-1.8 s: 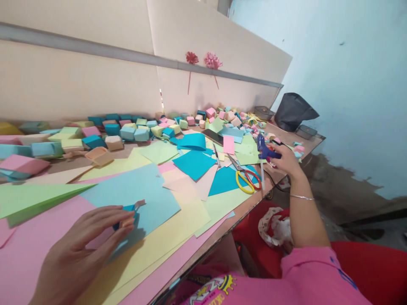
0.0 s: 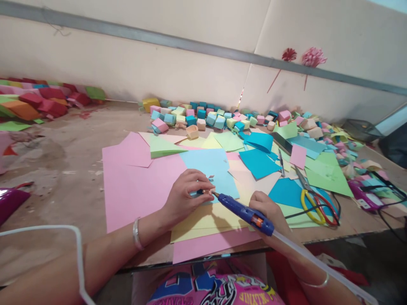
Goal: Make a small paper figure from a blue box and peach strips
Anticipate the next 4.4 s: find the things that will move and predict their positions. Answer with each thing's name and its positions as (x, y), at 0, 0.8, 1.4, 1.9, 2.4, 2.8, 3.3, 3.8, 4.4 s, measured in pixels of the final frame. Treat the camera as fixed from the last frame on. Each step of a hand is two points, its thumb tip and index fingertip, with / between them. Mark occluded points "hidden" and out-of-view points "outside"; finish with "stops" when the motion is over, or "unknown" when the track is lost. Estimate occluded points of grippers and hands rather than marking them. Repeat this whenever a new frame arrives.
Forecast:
blue paper box figure: (202, 189) (202, 188) (202, 184) (190, 184) (188, 183) (189, 184) (192, 182) (193, 184) (194, 187)
blue hot glue gun: (248, 215) (247, 213) (330, 177) (326, 178) stops
open peach paper box: (192, 132) (192, 132) (192, 132) (192, 132) (192, 132) (185, 130) (226, 176) (218, 182) (214, 181)
left hand: (215, 194)/(216, 190) (214, 195)/(214, 192) (210, 189)/(207, 189) (202, 182)/(202, 183) (201, 181)/(202, 181) (201, 182)/(203, 183) (206, 180)/(205, 182) (203, 181)/(206, 185) (197, 182)/(207, 164)
right hand: (246, 214)/(258, 223) (247, 212)/(257, 223) (338, 179)/(339, 169) (192, 140)/(202, 133) (190, 139)/(194, 128) (183, 137)/(182, 127) (227, 185)/(223, 168) (216, 190)/(216, 171) (213, 189)/(213, 178)

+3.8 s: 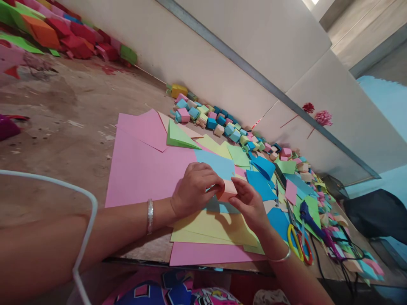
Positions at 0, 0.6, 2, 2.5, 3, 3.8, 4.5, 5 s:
blue paper box figure: (211, 185) (212, 188) hidden hidden hidden (218, 188) (215, 187) (219, 194)
open peach paper box: (226, 191) (223, 189) (213, 191) (213, 195) (211, 195) (206, 186) (204, 181) (208, 186)
left hand: (220, 185)/(221, 191) (213, 185)/(231, 172) (221, 183)/(232, 185) (221, 187)/(236, 187) (220, 186)/(234, 187) (212, 181)/(227, 180) (212, 181)/(225, 178) (215, 187)/(229, 186)
right hand: (230, 199)/(233, 181) (228, 197)/(228, 186) (228, 207)/(227, 188) (228, 209)/(228, 198) (228, 208)/(227, 198) (226, 210)/(224, 191) (229, 206)/(224, 188) (225, 206)/(230, 195)

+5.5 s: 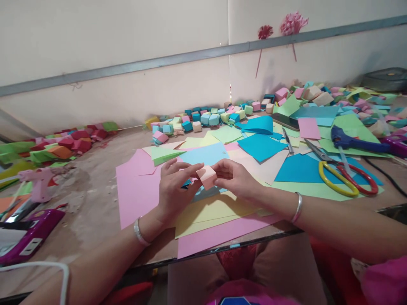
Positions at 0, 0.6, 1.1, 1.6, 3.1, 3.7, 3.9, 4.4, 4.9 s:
blue paper box figure: (187, 182) (185, 197) (185, 197) (185, 197) (185, 197) (185, 197) (217, 190) (203, 173) (198, 172)
open peach paper box: (207, 176) (209, 172) (211, 176) (210, 173) (215, 180) (225, 164) (225, 161) (218, 153) (209, 164)
left hand: (196, 176)/(203, 167) (187, 167)/(192, 160) (206, 182)/(210, 170) (208, 182)/(210, 171) (205, 181)/(216, 190) (207, 185)/(216, 167) (219, 200)/(220, 173) (208, 182)/(200, 170) (205, 178)/(197, 168)
right hand: (213, 185)/(214, 174) (215, 175)/(217, 167) (216, 175)/(216, 171) (219, 178)/(215, 157) (221, 182)/(211, 168) (229, 164)/(219, 156) (229, 163)/(220, 153) (226, 167)/(218, 140) (220, 170)/(209, 155)

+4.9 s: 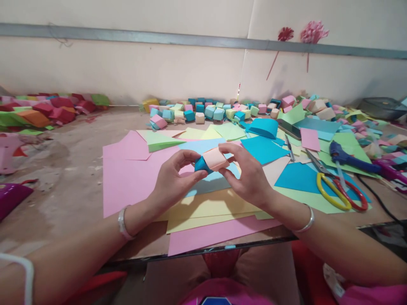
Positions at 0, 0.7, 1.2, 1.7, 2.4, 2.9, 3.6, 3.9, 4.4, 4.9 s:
blue paper box figure: (203, 165) (204, 168) (207, 167) (209, 169) (209, 172) (215, 167) (214, 167) (211, 168) (206, 162) (216, 154)
open peach paper box: (215, 158) (211, 163) (213, 164) (214, 166) (210, 166) (215, 161) (216, 161) (210, 161) (209, 163) (218, 157)
left hand: (207, 173)/(199, 161) (210, 177)/(199, 165) (208, 172)/(201, 161) (205, 172)/(207, 163) (209, 177)/(206, 153) (208, 175)/(211, 171) (212, 182)/(209, 155) (210, 179)/(204, 154) (208, 174)/(202, 157) (203, 176)/(206, 161)
right hand: (225, 167)/(217, 149) (220, 170)/(214, 154) (218, 168)/(221, 160) (217, 164)/(218, 162) (211, 182)/(207, 161) (212, 176)/(211, 161) (214, 175)/(213, 157) (215, 177)/(211, 160) (213, 177)/(213, 159) (227, 154)/(224, 158)

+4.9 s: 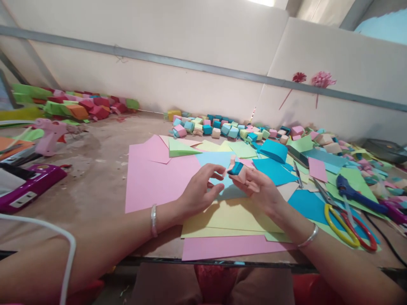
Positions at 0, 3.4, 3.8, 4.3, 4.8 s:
blue paper box figure: (236, 169) (166, 122) stops
open peach paper box: (238, 171) (166, 122) stops
right hand: (246, 170)/(243, 173) (167, 118)/(171, 117) (200, 111)/(200, 109) (213, 132)/(214, 130) (213, 123)/(216, 123)

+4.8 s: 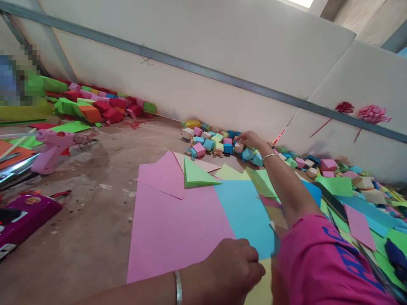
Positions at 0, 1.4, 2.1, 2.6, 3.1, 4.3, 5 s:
left hand: (250, 280)/(247, 282) (249, 276)/(247, 280) (245, 275)/(247, 280) (250, 272)/(248, 281) (246, 271)/(247, 279) stops
right hand: (236, 142)/(239, 141) (252, 158)/(249, 151) (255, 152)/(249, 144) (262, 162)/(262, 157) (261, 155)/(261, 151) unknown

